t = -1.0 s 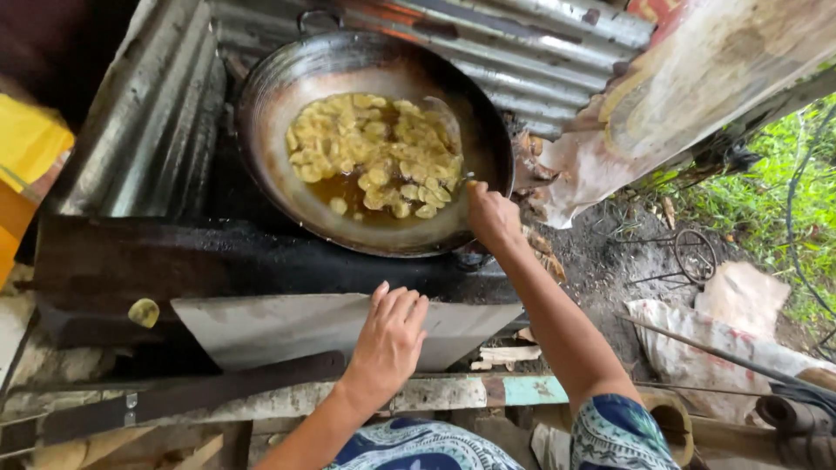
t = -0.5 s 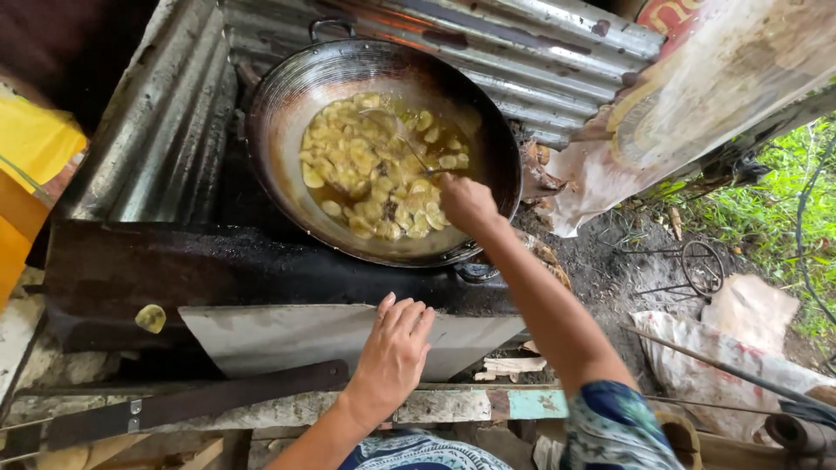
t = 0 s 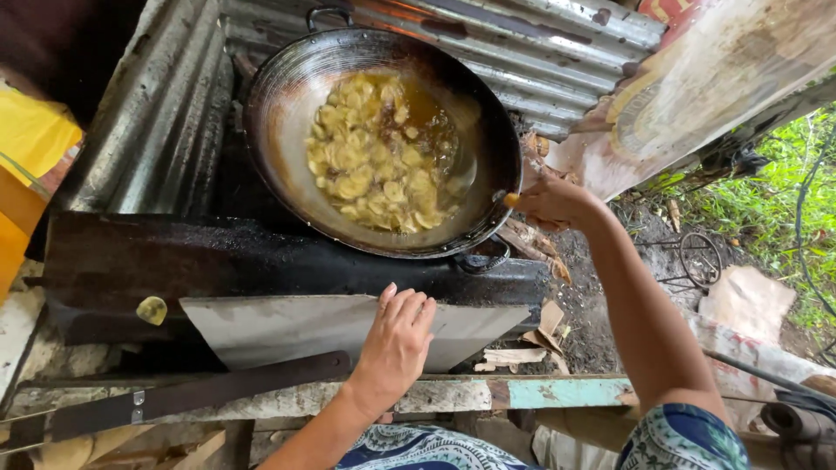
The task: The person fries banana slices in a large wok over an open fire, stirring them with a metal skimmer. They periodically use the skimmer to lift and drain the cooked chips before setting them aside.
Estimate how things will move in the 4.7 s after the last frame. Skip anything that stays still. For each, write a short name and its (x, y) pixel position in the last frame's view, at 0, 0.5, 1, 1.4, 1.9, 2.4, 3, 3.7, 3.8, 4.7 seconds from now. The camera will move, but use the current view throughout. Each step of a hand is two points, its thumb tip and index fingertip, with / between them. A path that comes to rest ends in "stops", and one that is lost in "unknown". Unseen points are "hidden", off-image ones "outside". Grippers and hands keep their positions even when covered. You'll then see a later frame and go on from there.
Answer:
metal skimmer with wooden handle: (470, 183) (389, 165) (451, 128) (435, 186) (432, 129) (404, 150) (401, 193) (423, 176) (430, 149) (459, 135)
left hand: (428, 336)/(433, 301) (426, 336)/(431, 300) (424, 339)/(430, 305) (428, 342)/(433, 305) (501, 320)/(476, 257) (486, 288)/(491, 262) (519, 391)/(537, 334) (506, 345)/(519, 300) (501, 327)/(510, 285) (509, 290)/(505, 248)
right hand: (512, 203)/(531, 225) (415, 182)/(418, 194) (477, 196)/(475, 197) (478, 212)/(481, 200) (467, 192)/(462, 178) (441, 197)/(437, 190) (470, 245)/(472, 244) (464, 229)/(460, 219) (467, 203)/(464, 194) (474, 174)/(477, 171)

